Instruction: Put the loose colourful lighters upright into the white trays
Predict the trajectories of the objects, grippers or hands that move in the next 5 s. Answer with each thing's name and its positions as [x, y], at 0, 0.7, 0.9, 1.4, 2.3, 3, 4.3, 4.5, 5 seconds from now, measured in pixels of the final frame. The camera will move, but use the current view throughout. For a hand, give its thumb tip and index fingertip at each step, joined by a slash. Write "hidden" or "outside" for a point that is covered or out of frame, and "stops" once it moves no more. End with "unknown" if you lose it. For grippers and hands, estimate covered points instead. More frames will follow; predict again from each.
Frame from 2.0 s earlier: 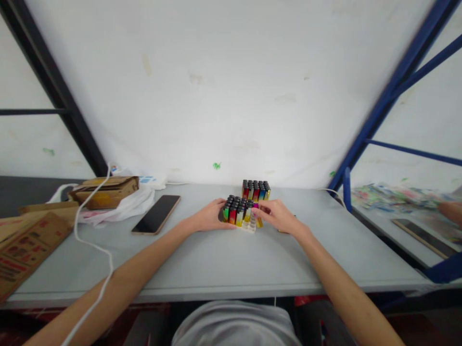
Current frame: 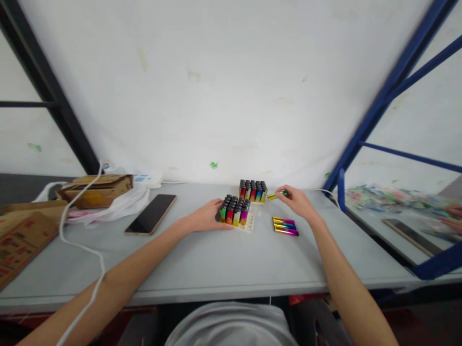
green and gold lighter: [278, 195] [265, 197] [263, 202] [262, 203] [243, 219] stops
magenta and gold lighter: [284, 221] [284, 221] [284, 221] [284, 221] hidden [277, 197] [263, 199] [258, 205] [253, 209]
right hand: [275, 195]/[277, 197] [257, 195]/[262, 205] [256, 199]/[263, 211] [254, 201]/[256, 209] [258, 210]/[264, 218] [275, 198]/[276, 198] [258, 198]/[257, 205] [256, 199]/[261, 208] [252, 210]/[255, 214]

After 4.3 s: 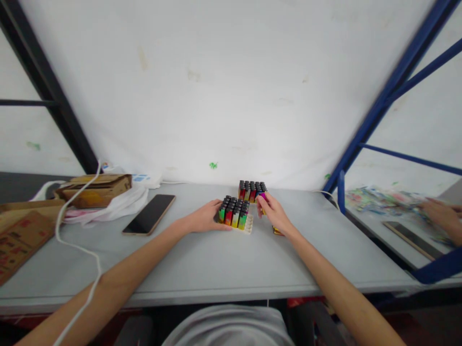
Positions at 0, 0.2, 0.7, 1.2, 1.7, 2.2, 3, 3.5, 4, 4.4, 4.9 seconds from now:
magenta and gold lighter: [263, 200] [257, 206] [253, 210] [252, 210] [252, 210] [252, 210] [252, 210] [252, 210] hidden hidden hidden
blue and gold lighter: [286, 228] [286, 228] [286, 228] [286, 228] [275, 203] [269, 202] [270, 203] [261, 210] [253, 213] stops
right hand: [257, 198]/[256, 206] [256, 199]/[260, 209] [251, 211]/[254, 215] [281, 227]/[282, 225] [273, 202]/[271, 202] [266, 197]/[266, 200] [261, 198]/[266, 211] [257, 203]/[262, 210] [253, 210]/[258, 219] [250, 215]/[259, 221] [285, 236]/[287, 233]

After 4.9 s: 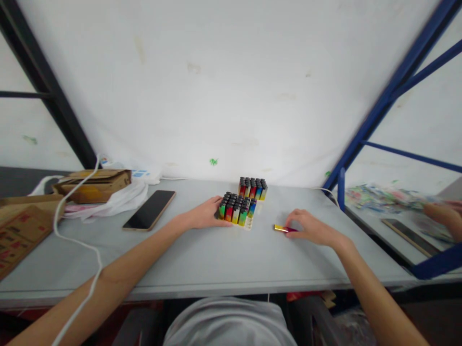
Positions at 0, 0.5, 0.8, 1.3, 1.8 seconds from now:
magenta and gold lighter: [285, 229] [279, 199] [270, 191] [271, 201] [270, 203]
right hand: [285, 233]/[287, 229] [279, 197]/[278, 198] [272, 179]/[268, 187] [267, 187]/[269, 205] [264, 191]/[269, 208]

